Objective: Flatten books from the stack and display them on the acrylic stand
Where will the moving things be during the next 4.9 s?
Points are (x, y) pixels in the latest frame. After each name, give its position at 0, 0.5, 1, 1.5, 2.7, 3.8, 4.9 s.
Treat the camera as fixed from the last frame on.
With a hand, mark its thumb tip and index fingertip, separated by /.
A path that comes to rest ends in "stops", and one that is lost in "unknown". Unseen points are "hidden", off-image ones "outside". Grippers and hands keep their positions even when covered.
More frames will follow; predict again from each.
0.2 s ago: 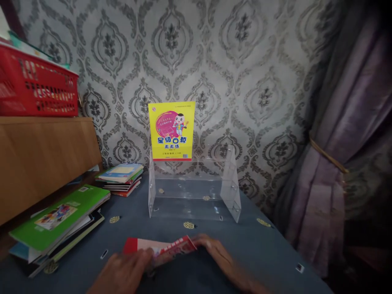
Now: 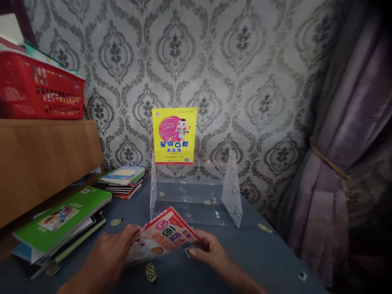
red picture puzzle book: (162, 237) (153, 221) (174, 121) (176, 120) (175, 121) (176, 137) (173, 138)
left hand: (128, 239)/(140, 232) (128, 205)/(132, 207) (149, 120)/(143, 130) (158, 117)/(154, 122) (158, 118)/(155, 122) (159, 133)/(156, 135) (160, 136)/(155, 137)
right hand: (191, 248)/(183, 239) (180, 225)/(171, 220) (194, 122)/(191, 120) (193, 117)/(191, 112) (188, 118)/(190, 115) (187, 135)/(195, 131) (183, 139)/(189, 137)

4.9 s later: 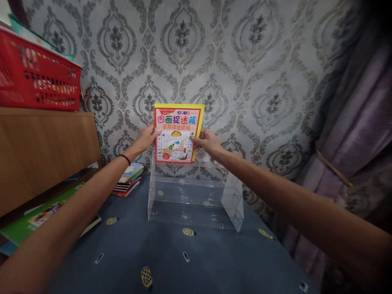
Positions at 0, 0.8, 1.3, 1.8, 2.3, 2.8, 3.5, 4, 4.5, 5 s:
right hand: (187, 138)/(192, 136) (188, 138)/(190, 137) (189, 139)/(192, 138) (189, 139)/(190, 138) (187, 139)/(188, 140) (187, 141)/(187, 141) (185, 146)/(185, 146) (186, 152)/(188, 151) (187, 150)/(190, 147) (199, 146)/(199, 141)

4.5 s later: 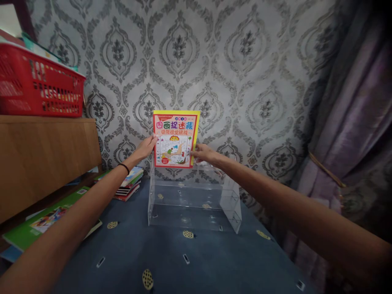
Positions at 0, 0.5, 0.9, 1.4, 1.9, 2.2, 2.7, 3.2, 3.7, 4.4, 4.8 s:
green book: (50, 218) (50, 218) (50, 218) (50, 218) (56, 220) (57, 219) (56, 220) (62, 227) (75, 231) (89, 257) outside
left hand: (157, 138)/(158, 143) (157, 138)/(157, 142) (140, 175)/(142, 176) (86, 214)/(81, 206) (79, 220)/(70, 214) (76, 224)/(70, 216) (43, 219)/(37, 217) (53, 229)/(33, 234) (50, 254)/(71, 231) (92, 273)/(110, 249) outside/(148, 287)
right hand: (186, 154)/(188, 151) (196, 149)/(197, 145) (186, 207)/(179, 210) (151, 279)/outside (153, 277)/(146, 292) (153, 277)/(146, 293) (152, 279)/(144, 292) (153, 276)/(145, 293) (154, 277)/(147, 293) (153, 271)/(147, 264) (164, 250)/(158, 248)

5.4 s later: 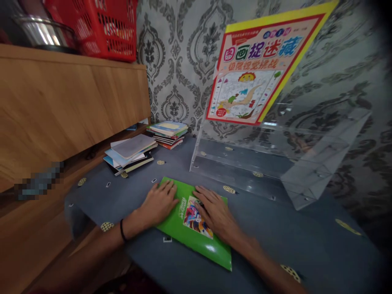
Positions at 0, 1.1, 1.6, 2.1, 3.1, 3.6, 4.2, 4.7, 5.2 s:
green book: (190, 216) (189, 214) (186, 209) (182, 205) (177, 205) (178, 204) (182, 206) stops
left hand: (177, 198)/(177, 187) (168, 195)/(171, 188) (196, 262)/(195, 242) (172, 245)/(182, 241) (143, 224)/(148, 217) (144, 220)/(153, 211) (139, 217)/(153, 206) (142, 215)/(156, 203) (145, 211)/(157, 199)
right hand: (196, 203)/(189, 193) (192, 204)/(187, 191) (157, 227)/(144, 217) (147, 237)/(136, 218) (150, 225)/(142, 215) (151, 218)/(143, 206) (154, 218)/(148, 200) (155, 216)/(149, 197) (156, 212)/(152, 193)

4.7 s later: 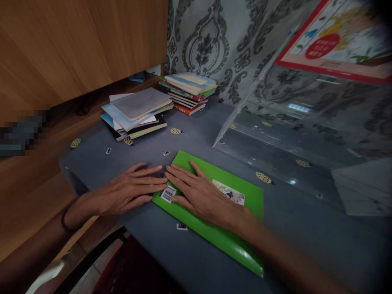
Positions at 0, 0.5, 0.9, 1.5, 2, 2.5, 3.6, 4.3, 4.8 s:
left hand: (152, 198)/(171, 187) (155, 193)/(172, 181) (159, 190)/(174, 177) (163, 186)/(177, 171) (170, 180)/(178, 164) (175, 176)/(181, 163) (189, 166)/(194, 157) (193, 171)/(203, 161) (197, 173)/(205, 164)
right hand: (168, 200)/(160, 175) (169, 195)/(164, 170) (169, 192)/(165, 166) (170, 185)/(169, 161) (170, 182)/(172, 154) (170, 175)/(175, 152) (185, 175)/(192, 156) (185, 179)/(198, 157) (190, 182)/(203, 160)

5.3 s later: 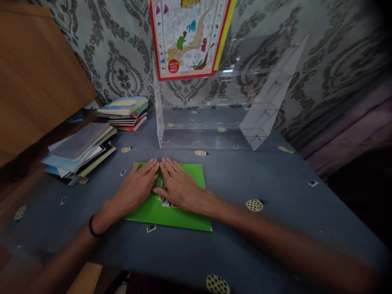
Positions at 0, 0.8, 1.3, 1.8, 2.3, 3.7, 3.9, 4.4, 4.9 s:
left hand: (156, 177)/(162, 166) (166, 178)/(170, 167) (174, 178)/(179, 168) (188, 180)/(194, 169) (196, 178)/(200, 167) (192, 183)/(204, 176) (193, 186)/(205, 179) (198, 192)/(206, 183) (202, 211)/(210, 195)
right hand: (150, 188)/(158, 164) (166, 188)/(172, 167) (175, 189)/(179, 168) (195, 185)/(190, 164) (199, 184)/(196, 163) (209, 206)/(195, 192) (208, 208)/(194, 195) (212, 224)/(196, 209) (216, 248)/(201, 232)

